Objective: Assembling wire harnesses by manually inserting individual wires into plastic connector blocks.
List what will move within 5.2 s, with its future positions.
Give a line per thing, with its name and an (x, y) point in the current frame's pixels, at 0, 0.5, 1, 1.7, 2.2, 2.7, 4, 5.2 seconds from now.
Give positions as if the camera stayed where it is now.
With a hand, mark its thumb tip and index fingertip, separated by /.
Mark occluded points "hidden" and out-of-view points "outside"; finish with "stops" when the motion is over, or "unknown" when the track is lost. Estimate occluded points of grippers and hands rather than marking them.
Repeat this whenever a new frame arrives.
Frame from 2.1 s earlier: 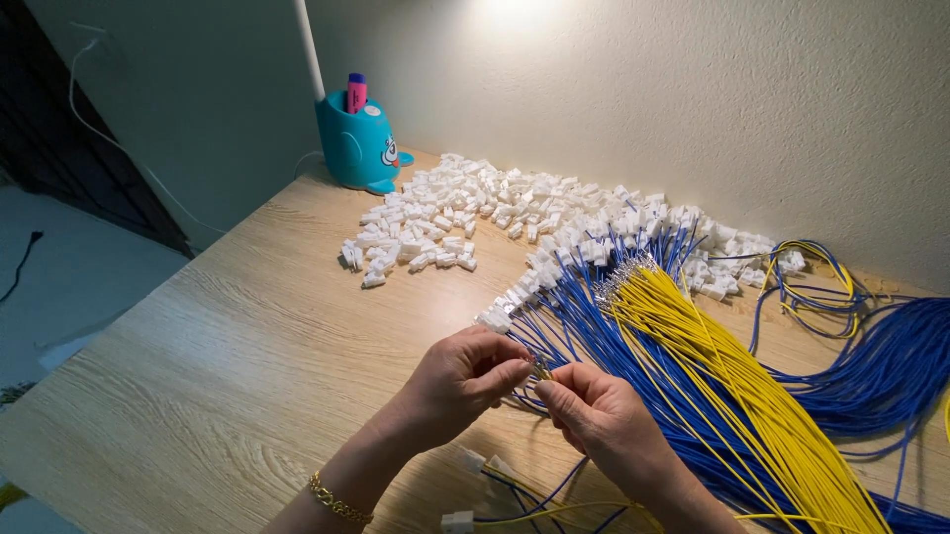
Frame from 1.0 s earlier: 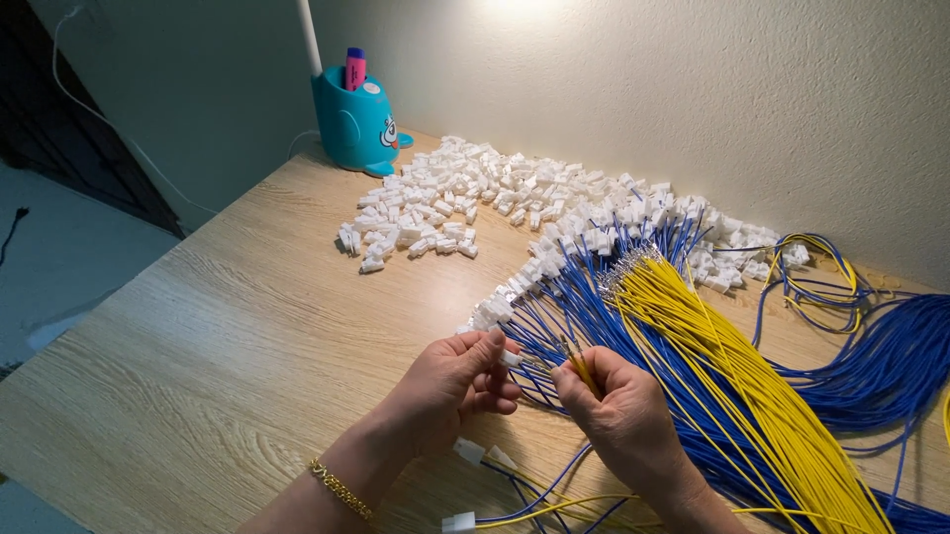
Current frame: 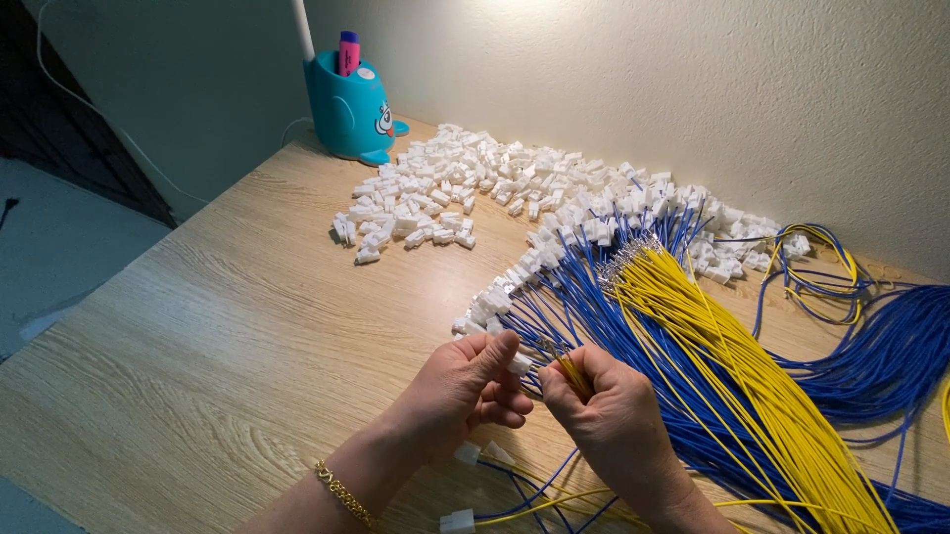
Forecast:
white connector with blue wire: (518, 363) (525, 367) (469, 458) stops
white connector with blue wire: hidden hidden (472, 344) (472, 349) (497, 362) (501, 366) (513, 367) (519, 379)
small bunch of yellow wires: (572, 372) (568, 370) (553, 363) (587, 342) (546, 369) (559, 368) (572, 370) (566, 371)
left hand: (514, 336)/(513, 366) (522, 345)/(517, 370) (469, 347)/(463, 345) (470, 378)/(472, 337) (507, 366)/(512, 357) (512, 369)/(514, 366) (507, 368)/(520, 357) (517, 381)/(525, 365)
right hand: (543, 377)/(563, 400) (541, 375)/(555, 397) (533, 372)/(533, 396) (566, 349)/(565, 361) (528, 386)/(523, 389) (533, 381)/(537, 385) (544, 378)/(566, 406) (543, 382)/(564, 405)

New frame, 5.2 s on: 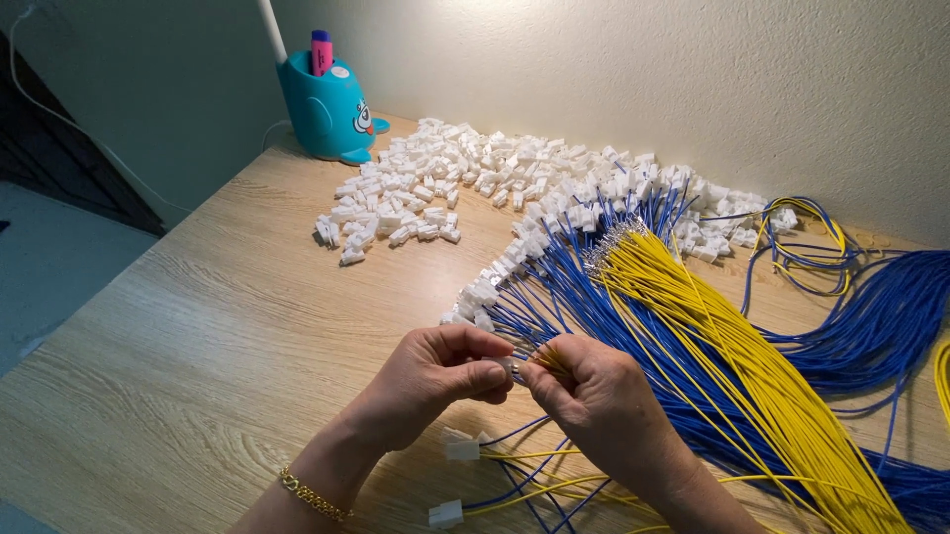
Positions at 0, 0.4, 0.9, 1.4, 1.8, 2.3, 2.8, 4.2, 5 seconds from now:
white connector with blue wire: (506, 369) (509, 370) (507, 374) (457, 449) stops
white connector with blue wire: hidden hidden hidden (466, 341) (466, 342) (497, 354) (501, 358) (515, 366) (461, 436)
small bunch of yellow wires: (551, 359) (549, 361) (544, 366) (548, 352) (581, 323) (528, 357) (548, 349) (553, 363) (548, 353)
left hand: (502, 372)/(510, 355) (501, 376)/(507, 363) (504, 385)/(508, 374) (467, 354)/(474, 333) (475, 352)/(476, 337) (502, 359)/(509, 355) (503, 360)/(512, 360) (509, 371)/(516, 360) (466, 376)/(460, 378)
right hand: (528, 371)/(550, 393) (525, 374)/(555, 398) (522, 375)/(542, 398) (530, 358)/(519, 377) (562, 334)/(565, 352) (520, 370)/(524, 387) (532, 358)/(533, 376) (519, 373)/(533, 390) (536, 358)/(520, 374)

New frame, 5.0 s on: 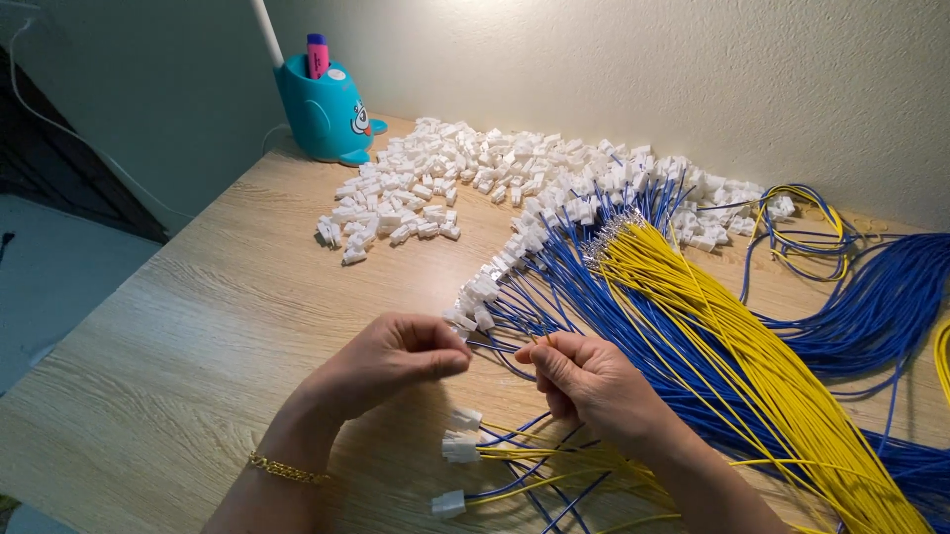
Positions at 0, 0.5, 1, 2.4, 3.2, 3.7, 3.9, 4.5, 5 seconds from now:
white connector with blue wire: hidden (466, 348) (479, 353) (496, 366) (469, 402) stops
white connector with blue wire: hidden hidden hidden hidden (479, 322) (473, 312) (483, 315) (483, 321) (498, 340)
small bunch of yellow wires: (546, 343) (565, 323) (532, 348) (540, 365) (549, 320) (540, 339) (536, 338) (533, 342) (530, 344)
left hand: (466, 367)/(460, 369) (463, 355)/(465, 339) (477, 357)/(481, 347) (496, 377)/(502, 357) (473, 336)/(478, 316) (487, 330)/(488, 324) (488, 327)/(487, 323) (487, 330)/(493, 315) (493, 339)/(504, 325)
right hand: (534, 348)/(519, 364) (547, 336)/(546, 343) (522, 366)/(518, 365) (524, 374)/(524, 386) (544, 335)/(529, 342) (538, 345)/(535, 355) (537, 346)/(532, 353) (535, 349)/(528, 348) (532, 353)/(529, 359)

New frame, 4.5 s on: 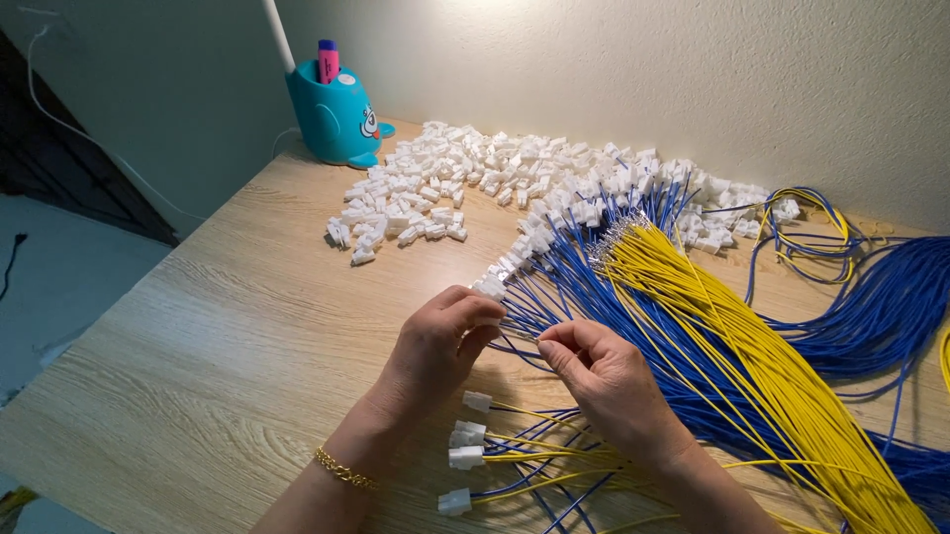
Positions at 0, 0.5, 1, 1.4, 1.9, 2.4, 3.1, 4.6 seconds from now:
white connector with blue wire: (491, 320) (507, 339) (510, 340) (517, 350) (521, 361) (523, 363) (495, 407) (477, 399)
white connector with blue wire: hidden hidden hidden hidden hidden hidden (466, 332) (494, 346)
small bunch of yellow wires: (540, 341) (537, 344) (536, 346) (538, 354) (537, 359) (537, 360) (610, 293) (536, 347)
left hand: (495, 330)/(500, 315) (501, 339)/(511, 325) (500, 341)/(514, 327) (507, 348)/(518, 334) (516, 363)/(526, 352) (521, 369)/(531, 356) (508, 401)/(511, 402) (497, 348)/(504, 344)
right hand: (542, 348)/(535, 347) (540, 352)/(536, 359) (542, 352)/(542, 367) (542, 355)/(547, 378) (535, 364)/(537, 384) (532, 364)/(534, 388) (598, 310)/(597, 320) (540, 353)/(542, 360)

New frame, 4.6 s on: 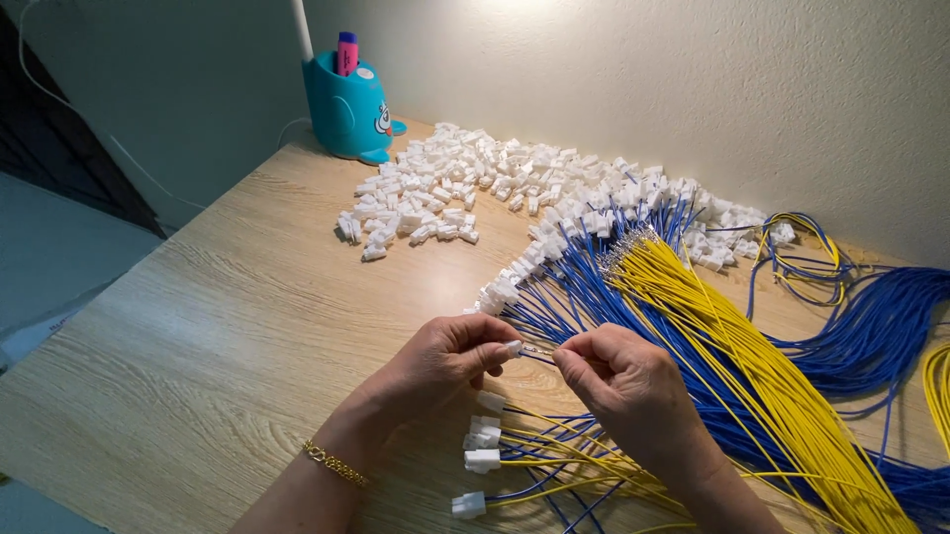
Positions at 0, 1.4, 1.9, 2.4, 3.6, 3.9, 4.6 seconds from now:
white connector with blue wire: (511, 349) (506, 391) (493, 399) stops
white connector with blue wire: hidden (493, 307) (493, 307) (484, 311) (504, 339) (510, 347) (517, 354)
single yellow wire: hidden hidden (697, 278) (719, 258) (555, 349) (554, 354) (549, 361)
left hand: (514, 351)/(520, 348) (508, 397)/(516, 395) (492, 336)/(500, 326) (483, 336)/(479, 304) (500, 349)/(508, 332) (504, 354)/(515, 334) (505, 364)/(516, 334)
right hand: (560, 357)/(560, 365) (585, 351)/(586, 358) (700, 277)/(706, 293) (725, 267)/(715, 268) (561, 358)/(558, 359) (565, 356)/(565, 368) (556, 365)/(560, 376)

